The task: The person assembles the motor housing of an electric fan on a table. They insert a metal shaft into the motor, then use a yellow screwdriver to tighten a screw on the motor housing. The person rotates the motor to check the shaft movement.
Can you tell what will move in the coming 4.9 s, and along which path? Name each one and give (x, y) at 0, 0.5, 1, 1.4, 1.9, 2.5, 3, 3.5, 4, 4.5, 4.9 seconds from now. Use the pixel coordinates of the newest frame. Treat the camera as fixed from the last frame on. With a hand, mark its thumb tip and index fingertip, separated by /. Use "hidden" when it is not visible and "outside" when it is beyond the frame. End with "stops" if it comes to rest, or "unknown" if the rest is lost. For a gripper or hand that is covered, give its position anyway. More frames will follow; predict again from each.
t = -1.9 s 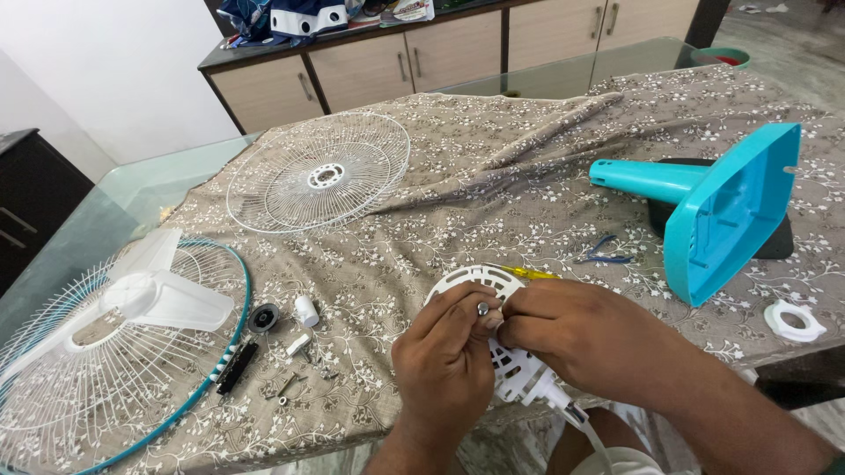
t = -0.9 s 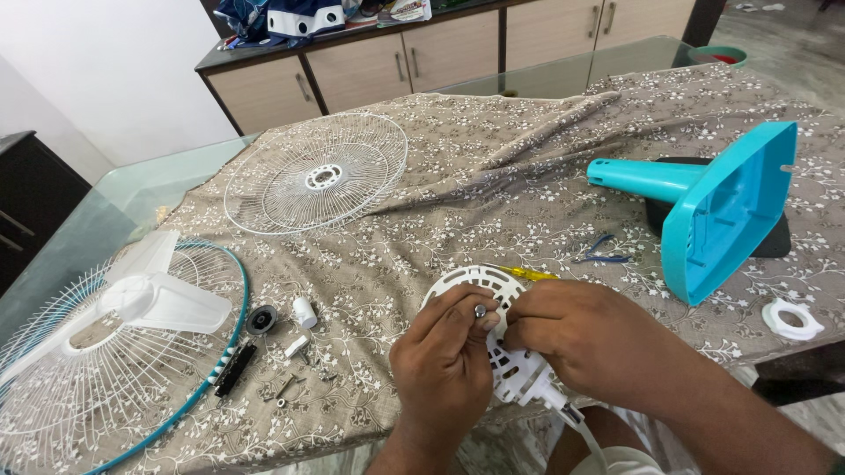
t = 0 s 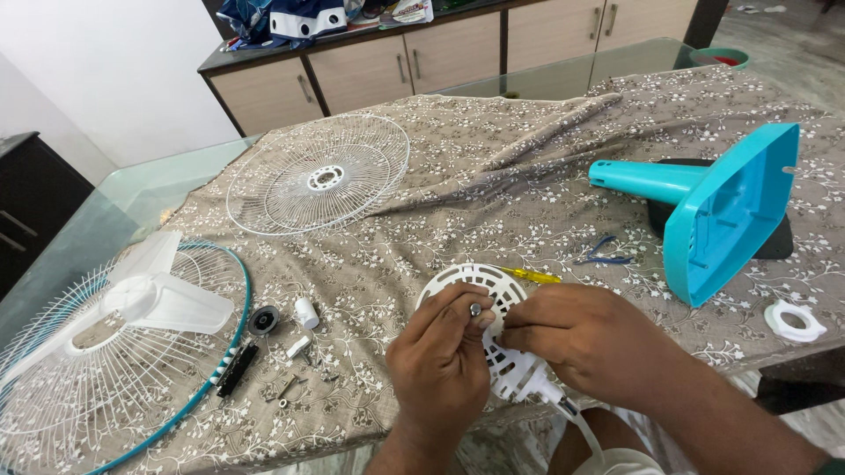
white fan motor housing: (483, 327) (483, 329) (484, 330) (481, 333) (485, 339) (488, 337) (492, 339) (491, 344) stops
small metal screw: hidden hidden (509, 354) (503, 355) (505, 358) (507, 356) (514, 329) (508, 340) hidden hidden hidden
left hand: (482, 308)/(482, 299) (482, 305)/(482, 298) (489, 318)/(489, 310) (488, 320)/(488, 311) (499, 326)/(498, 317) stops
right hand: (531, 351)/(503, 340) (528, 356)/(509, 344) (513, 370)/(522, 353) (505, 381)/(516, 351) (506, 373)/(520, 355) (509, 375)/(518, 341) (525, 339)/(525, 329) (525, 356)/(519, 338) (518, 367)/(511, 359) (528, 364)/(511, 366) (521, 363)/(512, 360)

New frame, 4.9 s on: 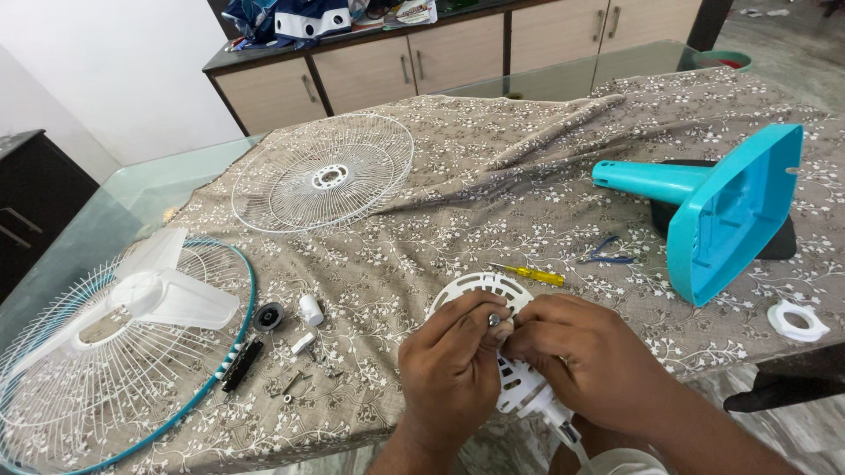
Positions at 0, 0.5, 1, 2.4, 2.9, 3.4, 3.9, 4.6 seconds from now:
white fan motor housing: (496, 336) (496, 337) (496, 339) (499, 341) (497, 337) (487, 327) (482, 322) (482, 319)
left hand: (506, 315)/(503, 308) (504, 317)/(500, 308) (502, 320)/(502, 311) (507, 318)/(504, 313) (508, 314)/(503, 308) (488, 301)/(485, 296) (482, 298)/(481, 291) (481, 294)/(479, 288)
right hand: (525, 355)/(516, 352) (528, 360)/(514, 358) (524, 373)/(525, 361) (521, 371)/(521, 350) (535, 364)/(508, 359) (524, 359)/(504, 348) (523, 346)/(488, 344) (535, 336)/(525, 314)

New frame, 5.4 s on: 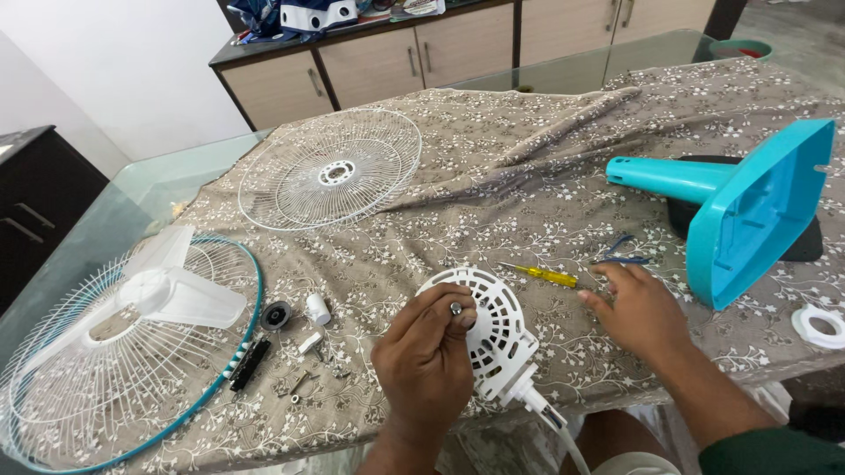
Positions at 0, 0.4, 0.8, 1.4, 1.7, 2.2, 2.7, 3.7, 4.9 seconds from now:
white fan motor housing: (479, 329) (479, 337) (487, 342) (495, 346) (497, 345) (498, 344) (502, 346) (513, 363) (513, 363)
yellow screwdriver: (544, 274) (549, 280) (607, 276) (569, 359) (570, 349) (563, 350) (560, 330) (556, 343) (559, 327)
left hand: (470, 304)/(471, 299) (473, 308)/(473, 302) (484, 306)/(483, 300) (494, 310)/(491, 304) (495, 310)/(492, 303) (496, 309)/(493, 302) (498, 312)/(494, 305) (508, 327)/(507, 320) (511, 326)/(508, 318)
right hand: (583, 295)/(599, 270) (564, 287)/(571, 271) (630, 236)/(627, 223) (558, 258)/(559, 227) (564, 247)/(567, 218) (544, 258)/(548, 224) (515, 262)/(533, 228) (517, 280)/(528, 236) (518, 288)/(544, 237)

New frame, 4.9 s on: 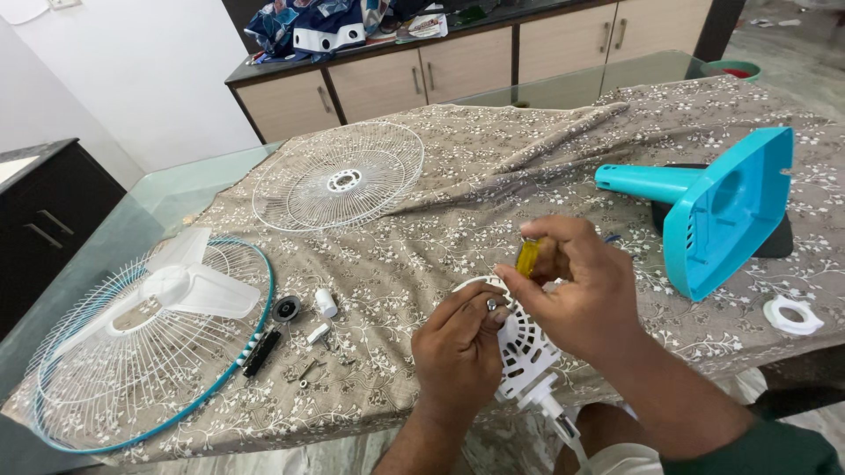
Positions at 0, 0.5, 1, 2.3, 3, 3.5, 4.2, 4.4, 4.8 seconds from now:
white fan motor housing: (504, 335) (483, 308) (470, 289) (469, 270) stops
yellow screwdriver: (526, 261) (561, 359) (504, 339) (495, 291) (493, 288) (499, 279) (511, 287) (514, 289) (522, 299)
left hand: (503, 303)/(500, 296) (475, 281)/(473, 275) (467, 262)/(469, 259) (472, 249)/(469, 246) (477, 251)/(463, 248) (469, 256)/(468, 243) (475, 257)/(474, 258) stops
right hand: (510, 273)/(533, 226) (544, 304)/(518, 354) (522, 313)/(482, 338) (490, 334)/(492, 316) (509, 305)/(462, 341) (496, 299)/(477, 331) (496, 305)/(483, 337) stops

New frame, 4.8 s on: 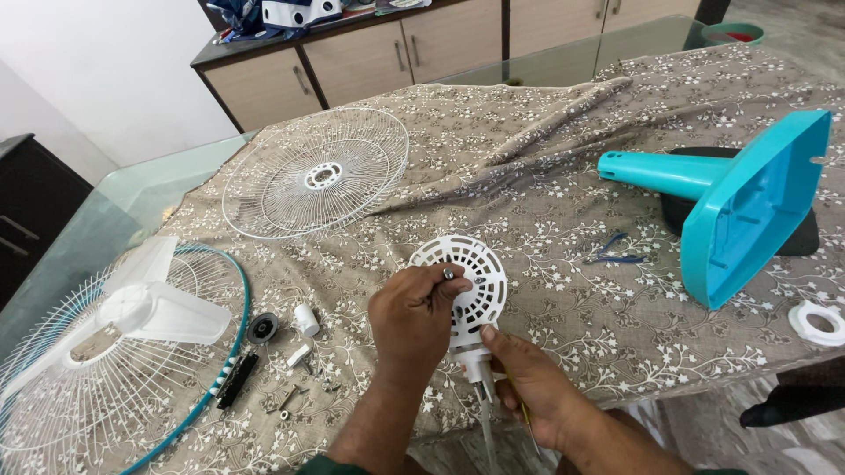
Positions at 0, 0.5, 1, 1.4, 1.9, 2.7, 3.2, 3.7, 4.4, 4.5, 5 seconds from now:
yellow screwdriver: (522, 406) (510, 393) (509, 416) (514, 426) (610, 319) (594, 345) stops
left hand: (465, 275)/(459, 272) (471, 278)/(463, 278) (473, 276)/(460, 275) (471, 275)/(458, 274) (471, 276)/(454, 274) (477, 280)/(462, 277) (482, 280)/(466, 278) (486, 284)/(466, 281) (485, 282)/(469, 280) (482, 281)/(468, 278) (489, 281)/(467, 276)
right hand: (489, 329)/(476, 357) (504, 324)/(475, 350) (499, 329)/(470, 360) (509, 325)/(476, 360) (585, 290)/(589, 275) (593, 328)/(585, 313) (574, 303)/(577, 298) (519, 305)/(516, 299) (493, 317)/(493, 303) (490, 324)/(490, 306) (484, 325)/(487, 315)

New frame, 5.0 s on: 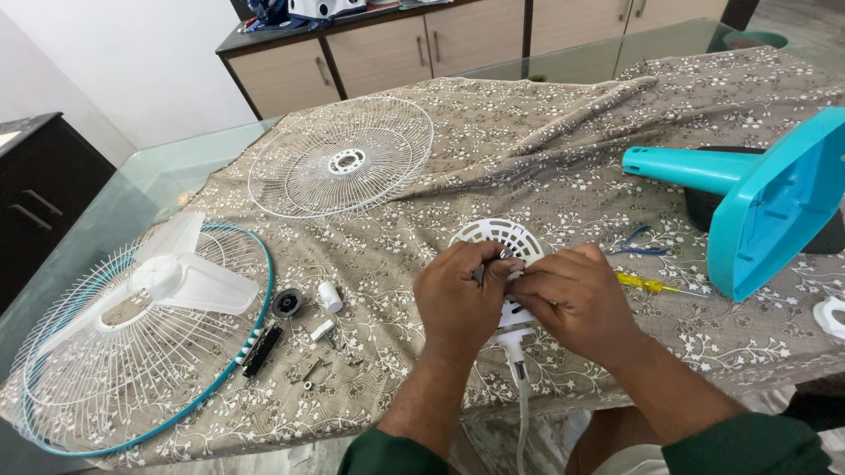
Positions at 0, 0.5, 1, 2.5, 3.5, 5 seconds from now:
yellow screwdriver: (654, 285) (654, 285) (654, 285) (654, 285) (654, 285) (636, 264)
left hand: (521, 258)/(498, 253) (518, 254)/(495, 250) (513, 250)/(495, 248) (512, 242)/(494, 238) (506, 242)/(490, 237) (511, 248)/(494, 245)
right hand: (512, 302)/(515, 293) (514, 297)/(510, 291) (513, 291)/(507, 287) (524, 288)/(517, 284) (527, 284)/(510, 278) (632, 271)/(635, 258)

